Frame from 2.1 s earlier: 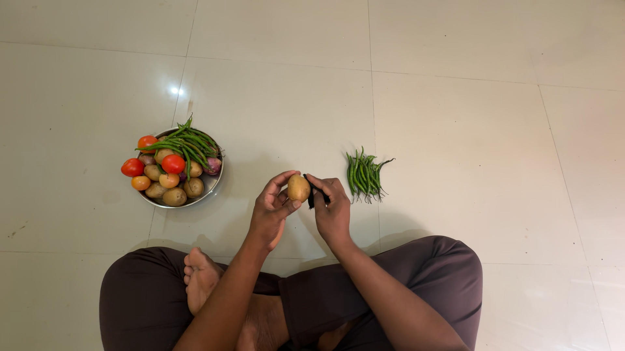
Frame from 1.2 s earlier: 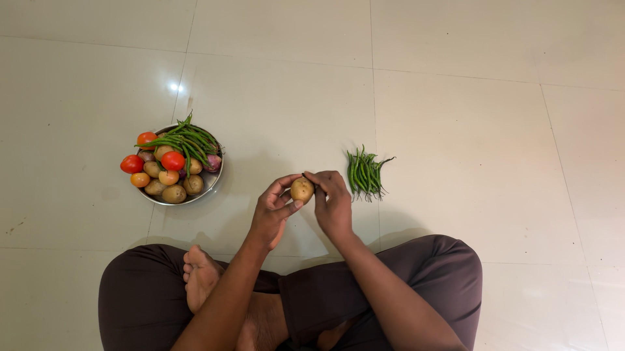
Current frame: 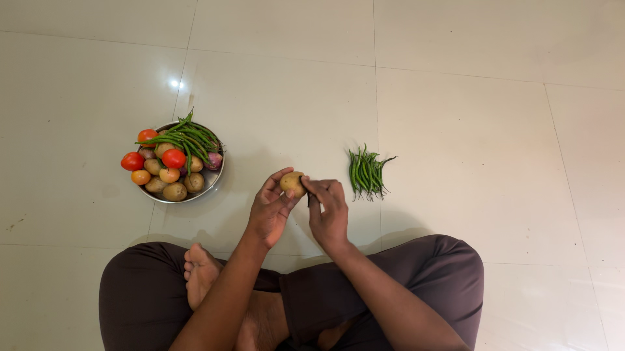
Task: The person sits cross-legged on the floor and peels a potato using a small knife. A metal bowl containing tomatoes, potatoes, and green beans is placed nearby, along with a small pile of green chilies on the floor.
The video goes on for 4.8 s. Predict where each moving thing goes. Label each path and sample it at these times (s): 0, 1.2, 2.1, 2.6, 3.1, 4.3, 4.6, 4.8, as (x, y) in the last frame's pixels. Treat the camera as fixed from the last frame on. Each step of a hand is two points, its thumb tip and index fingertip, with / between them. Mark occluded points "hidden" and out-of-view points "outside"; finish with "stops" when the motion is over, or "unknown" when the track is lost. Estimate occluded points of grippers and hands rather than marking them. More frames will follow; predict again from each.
light brown potato: (293, 183) (298, 188) (304, 191) (303, 193) (297, 186) (301, 195) (303, 194) (296, 186)
small black peeling tool: (310, 194) (312, 187) (317, 186) (314, 188) (298, 189) (311, 192) (314, 192) (297, 188)
left hand: (294, 192)/(292, 170) (296, 190)/(299, 171) (305, 203)/(303, 175) (307, 207)/(305, 178) (299, 196)/(297, 175) (307, 211)/(295, 171) (309, 210)/(294, 171) (303, 200)/(292, 172)
right hand: (313, 194)/(304, 179) (318, 191)/(307, 176) (323, 187)/(310, 174) (322, 192)/(306, 179) (308, 202)/(294, 189) (316, 194)/(299, 182) (321, 189)/(304, 180) (312, 201)/(294, 190)

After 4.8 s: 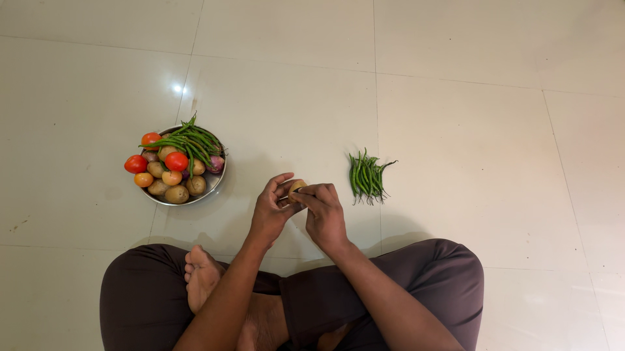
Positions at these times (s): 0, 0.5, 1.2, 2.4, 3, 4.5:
small black peeling tool: (298, 191) (316, 192) (306, 192) (300, 193) (301, 194) (313, 192)
left hand: (304, 204)/(293, 176) (309, 204)/(302, 178) (309, 204)/(296, 179) (305, 200)/(288, 184) (305, 202)/(293, 177) (295, 191)/(301, 183)
right hand: (312, 204)/(295, 193) (319, 189)/(305, 180) (315, 196)/(301, 182) (314, 201)/(300, 189) (311, 200)/(299, 188) (316, 191)/(304, 181)

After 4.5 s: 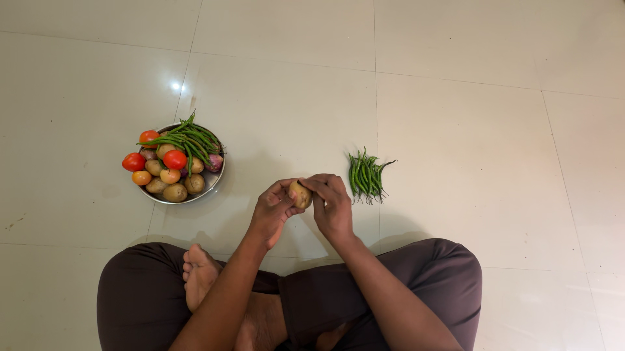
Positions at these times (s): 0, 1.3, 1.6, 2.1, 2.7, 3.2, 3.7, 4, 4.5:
small black peeling tool: (312, 191) (303, 186) (314, 189) (313, 190) (316, 186) (316, 187) (315, 189) (297, 192) (321, 191)
left hand: (295, 190)/(300, 183) (293, 188)/(299, 179) (298, 197)/(298, 175) (300, 199)/(296, 175) (290, 188)/(294, 171) (292, 191)/(288, 179) (297, 201)/(298, 180) (294, 196)/(294, 177) (304, 209)/(301, 181)
right hand: (316, 190)/(303, 180) (317, 197)/(300, 185) (319, 189)/(306, 178) (320, 191)/(306, 180) (318, 187)/(311, 175) (317, 187)/(308, 175) (317, 188)/(304, 177) (308, 203)/(293, 194) (321, 186)/(307, 179)

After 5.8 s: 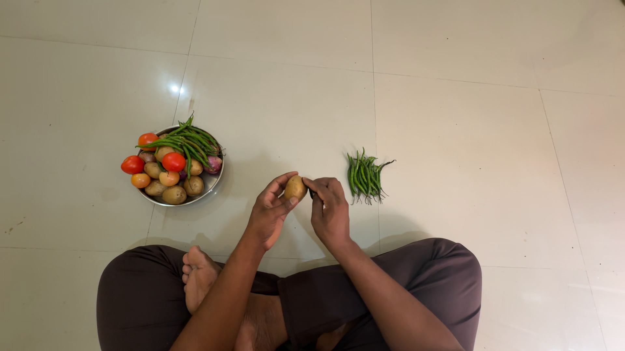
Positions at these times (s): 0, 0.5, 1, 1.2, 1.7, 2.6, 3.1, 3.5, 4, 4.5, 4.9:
small black peeling tool: (311, 191) (311, 190) (314, 184) (319, 182) (314, 191) (303, 192) (316, 189) (296, 192) (317, 190) (315, 190) (302, 187)
left hand: (297, 198)/(296, 174) (299, 202)/(296, 175) (301, 205)/(297, 175) (290, 191)/(291, 171) (298, 198)/(293, 178) (297, 195)/(296, 175) (301, 202)/(300, 181) (300, 201)/(296, 178) (305, 208)/(298, 178) (301, 201)/(300, 184) (294, 191)/(295, 190)
right hand: (318, 195)/(305, 179) (316, 194)/(304, 180) (321, 187)/(309, 175) (326, 184)/(317, 171) (315, 190)/(304, 177) (311, 196)/(300, 187) (318, 188)/(306, 177) (308, 200)/(292, 188) (318, 189)/(305, 178) (317, 191)/(302, 178) (309, 200)/(294, 187)

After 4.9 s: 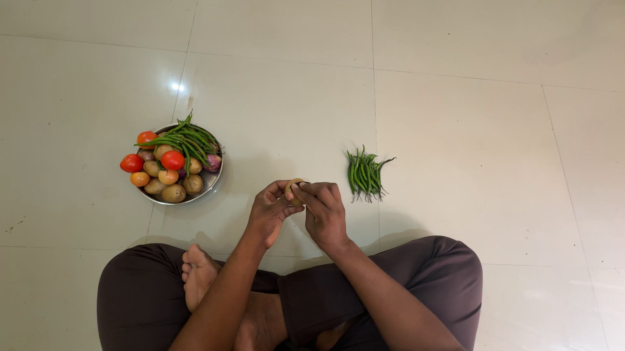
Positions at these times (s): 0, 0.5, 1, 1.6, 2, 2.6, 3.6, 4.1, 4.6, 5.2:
small black peeling tool: (302, 185) (315, 189) (316, 190) (318, 190) (318, 190) hidden (311, 188) stops
left hand: (293, 189)/(294, 188) (297, 194)/(301, 183) (301, 198)/(301, 184) (301, 196)/(298, 184) (307, 209)/(296, 182) (300, 202)/(288, 180) (300, 198)/(297, 179) (296, 189)/(302, 177) (305, 206)/(299, 181) (304, 207)/(301, 181)
right hand: (309, 198)/(294, 185) (317, 188)/(305, 175) (315, 195)/(298, 184) (314, 196)/(300, 185) (320, 190)/(304, 183) (305, 204)/(290, 195) (316, 188)/(301, 176) (317, 187)/(305, 175) (318, 190)/(302, 180) (316, 190)/(299, 181)

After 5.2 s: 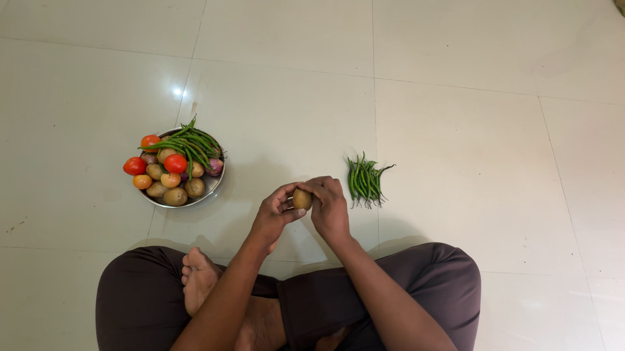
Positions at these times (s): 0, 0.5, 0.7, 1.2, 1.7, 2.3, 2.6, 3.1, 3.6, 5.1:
light brown potato: (302, 198) (300, 197) (300, 195) (297, 187) (294, 186) (297, 188) (297, 190) (295, 190) (304, 194) (303, 197)
small black peeling tool: (312, 194) (307, 190) (305, 188) (312, 188) (303, 188) (312, 190) (300, 194) (301, 193) (316, 188) (317, 193)
left hand: (305, 211)/(302, 186) (303, 211)/(301, 183) (302, 211)/(301, 183) (297, 197)/(296, 177) (295, 200)/(292, 174) (299, 202)/(296, 175) (299, 198)/(296, 176) (299, 199)/(292, 179) (298, 199)/(302, 182) (306, 208)/(301, 184)

